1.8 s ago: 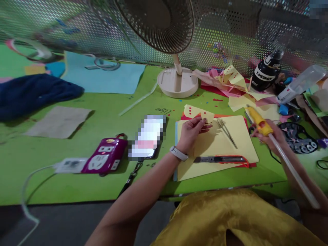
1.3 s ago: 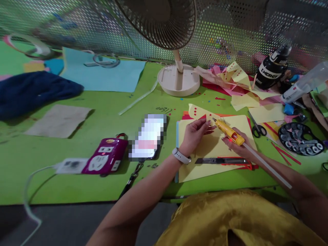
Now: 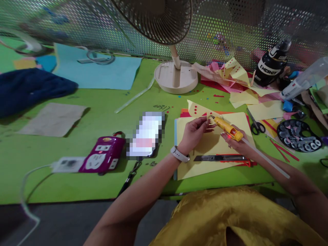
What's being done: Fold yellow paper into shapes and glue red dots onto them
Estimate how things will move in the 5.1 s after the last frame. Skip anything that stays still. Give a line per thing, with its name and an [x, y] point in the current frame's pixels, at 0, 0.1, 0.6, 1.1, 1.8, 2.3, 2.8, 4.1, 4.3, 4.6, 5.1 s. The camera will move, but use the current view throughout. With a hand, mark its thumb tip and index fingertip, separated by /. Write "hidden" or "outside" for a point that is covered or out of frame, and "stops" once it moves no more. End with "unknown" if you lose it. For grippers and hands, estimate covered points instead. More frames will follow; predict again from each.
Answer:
yellow hot glue gun: [228, 128] [228, 128] [228, 128] [228, 128] [228, 128] [229, 128] [250, 121] [288, 134] stops
folded yellow paper with red dots: [201, 111] [201, 111] [201, 111] [201, 110] [201, 110] [201, 111] [201, 111] [194, 108] stops
metal tweezers: [229, 131] [229, 131] [229, 131] [229, 131] [229, 131] [229, 131] [229, 131] [229, 131] [228, 128] [233, 126] [232, 117]
left hand: [212, 121]/[211, 120] [213, 121]/[211, 120] [212, 120]/[211, 120] [212, 121]/[211, 120] [212, 121]/[211, 120] [211, 121]/[211, 120] [210, 118]/[208, 120] [203, 113]/[202, 116] stops
right hand: [219, 138]/[226, 134] [219, 138]/[225, 134] [220, 137]/[224, 134] [221, 140]/[225, 134] [221, 139]/[224, 134] [221, 137]/[222, 134] [238, 127]/[243, 123] [232, 139]/[236, 137] [235, 136]/[236, 138] [237, 130]/[232, 125] [230, 111]/[234, 113]

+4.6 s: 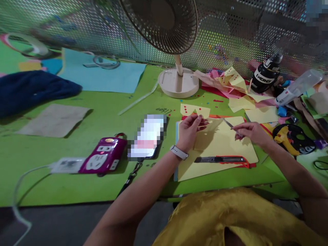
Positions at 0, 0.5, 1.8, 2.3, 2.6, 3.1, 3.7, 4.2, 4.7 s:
metal tweezers: [233, 128] [232, 120] hidden [215, 92] [215, 93] [215, 93] [224, 106] [221, 116] [226, 113]
right hand: [236, 132]/[231, 128] [229, 115]/[233, 117] unknown

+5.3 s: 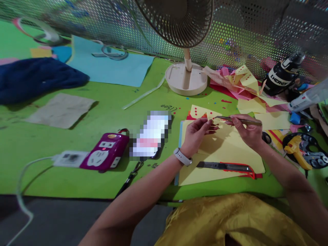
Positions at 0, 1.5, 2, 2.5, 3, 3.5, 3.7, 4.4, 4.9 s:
right hand: [231, 121]/[228, 118] [230, 124]/[229, 120] [230, 124]/[230, 120] [234, 117]/[234, 116] [235, 114]/[235, 115] [235, 114]/[234, 113] [235, 113]/[235, 113] stops

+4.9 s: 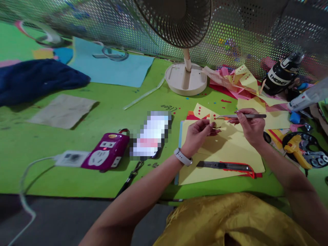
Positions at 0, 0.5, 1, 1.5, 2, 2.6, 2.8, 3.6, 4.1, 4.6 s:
metal tweezers: [242, 116] [243, 117] [233, 119] [231, 119] [232, 119] [231, 119] [231, 120] [230, 120] [230, 120] [232, 118]
right hand: [237, 113]/[236, 113] [238, 114]/[237, 114] [224, 122]/[226, 114] [222, 124]/[225, 117] [222, 124]/[225, 117] [221, 124]/[225, 117] [222, 124]/[225, 118] [221, 125]/[224, 118] [221, 125]/[224, 118] [223, 122]/[227, 115]

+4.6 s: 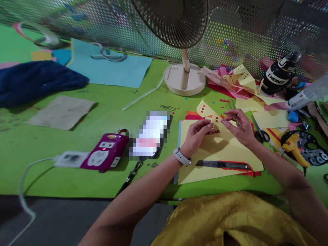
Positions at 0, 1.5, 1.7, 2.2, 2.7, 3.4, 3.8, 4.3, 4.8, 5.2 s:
yellow hot glue gun: [291, 143] [291, 143] [291, 143] [291, 143] [291, 143] [291, 143] [291, 143] [291, 143] [291, 144] [275, 138]
folded yellow paper with red dots: [211, 115] [212, 116] [212, 116] [213, 116] [212, 117] [203, 112] stops
metal tweezers: [231, 117] [234, 118] [234, 118] [234, 118] [237, 116] [253, 114] [241, 124] [235, 125] stops
right hand: [222, 121]/[225, 114] [218, 124]/[223, 113] [218, 124]/[223, 113] [219, 123]/[223, 114] [223, 119]/[227, 110] [245, 105]/[235, 101] [234, 127]/[231, 122] [261, 142]/[253, 135] [294, 158]/[294, 147] unknown

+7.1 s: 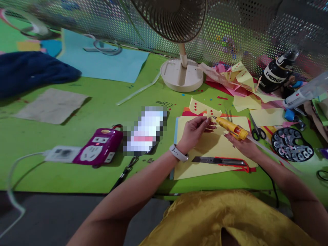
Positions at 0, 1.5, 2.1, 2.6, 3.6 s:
yellow hot glue gun: [232, 128] [232, 128] [235, 130] [285, 134] [287, 135]
folded yellow paper with red dots: [205, 109] [205, 110] [205, 109] [202, 109] [199, 108]
left hand: [213, 119]/[211, 121] [212, 120]/[211, 122] [212, 120]/[211, 121] [210, 117]/[209, 119] [208, 114]/[206, 118]
right hand: [224, 135]/[225, 132] [225, 136]/[225, 132] [233, 134]/[234, 132] [282, 138]/[292, 127] [231, 129]/[230, 129]

